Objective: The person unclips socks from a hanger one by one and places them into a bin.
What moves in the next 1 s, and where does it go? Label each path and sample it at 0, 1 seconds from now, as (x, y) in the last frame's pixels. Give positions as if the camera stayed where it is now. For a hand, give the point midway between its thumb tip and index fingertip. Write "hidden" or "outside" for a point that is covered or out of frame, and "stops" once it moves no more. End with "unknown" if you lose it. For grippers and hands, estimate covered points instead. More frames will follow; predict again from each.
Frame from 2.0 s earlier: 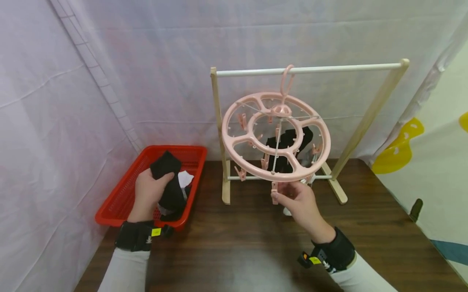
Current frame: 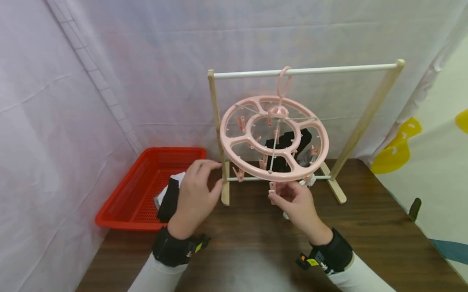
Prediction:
left hand: (219, 172) (246, 167)
right hand: (269, 191) (284, 188)

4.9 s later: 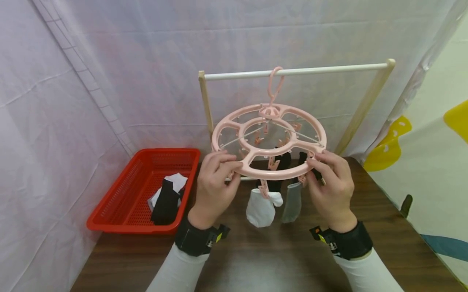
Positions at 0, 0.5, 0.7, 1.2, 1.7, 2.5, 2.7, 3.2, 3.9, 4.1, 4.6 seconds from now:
white sock: (261, 208) (261, 208) (261, 208) (264, 205) (264, 214) (261, 216) (260, 217) (260, 219) (262, 222) stops
left hand: (239, 167) (243, 194) (247, 198) (258, 201) (261, 210) (260, 212) (260, 213) (261, 215) (262, 218) stops
right hand: (306, 161) (303, 162) (303, 163) (303, 163) (301, 164) (298, 183) (288, 191) (274, 193) (264, 188) stops

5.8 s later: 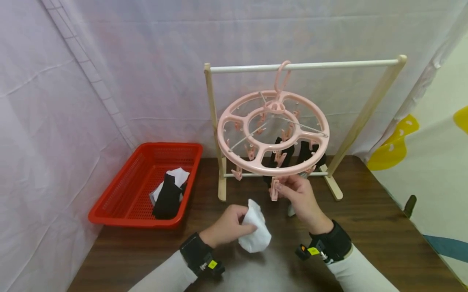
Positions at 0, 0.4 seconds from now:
white sock: (255, 229) (217, 200)
left hand: (255, 225) (217, 194)

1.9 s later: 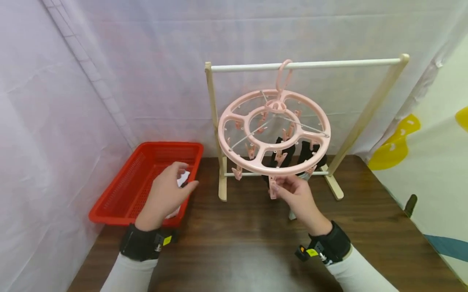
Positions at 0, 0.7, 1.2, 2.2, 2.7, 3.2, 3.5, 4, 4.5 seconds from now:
left hand: (191, 175) (264, 165) (262, 166) (262, 169) (260, 168) (258, 167) (257, 165) (258, 165) (250, 163)
right hand: (270, 185) (272, 182) (312, 170) (307, 160) (299, 166) (314, 157) (307, 161) (308, 159) (304, 162)

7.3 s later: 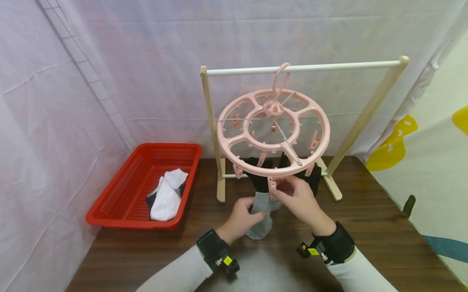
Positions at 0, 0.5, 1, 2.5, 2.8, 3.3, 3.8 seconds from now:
gray sock: (262, 214) (263, 214) (263, 214) (173, 185) (157, 181) (164, 191) (171, 197)
left hand: (264, 210) (265, 212) (266, 213) (170, 172) (154, 167) (165, 174) (162, 174)

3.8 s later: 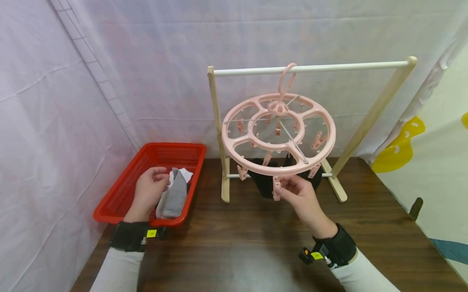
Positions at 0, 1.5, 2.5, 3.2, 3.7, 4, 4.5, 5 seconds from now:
black sock: (263, 178) (263, 178) (266, 182) (269, 191) stops
left hand: (168, 172) (251, 197) (270, 185) (268, 185) (265, 183) (266, 186) stops
right hand: (273, 185) (275, 183) (275, 185) (285, 181) (276, 159) stops

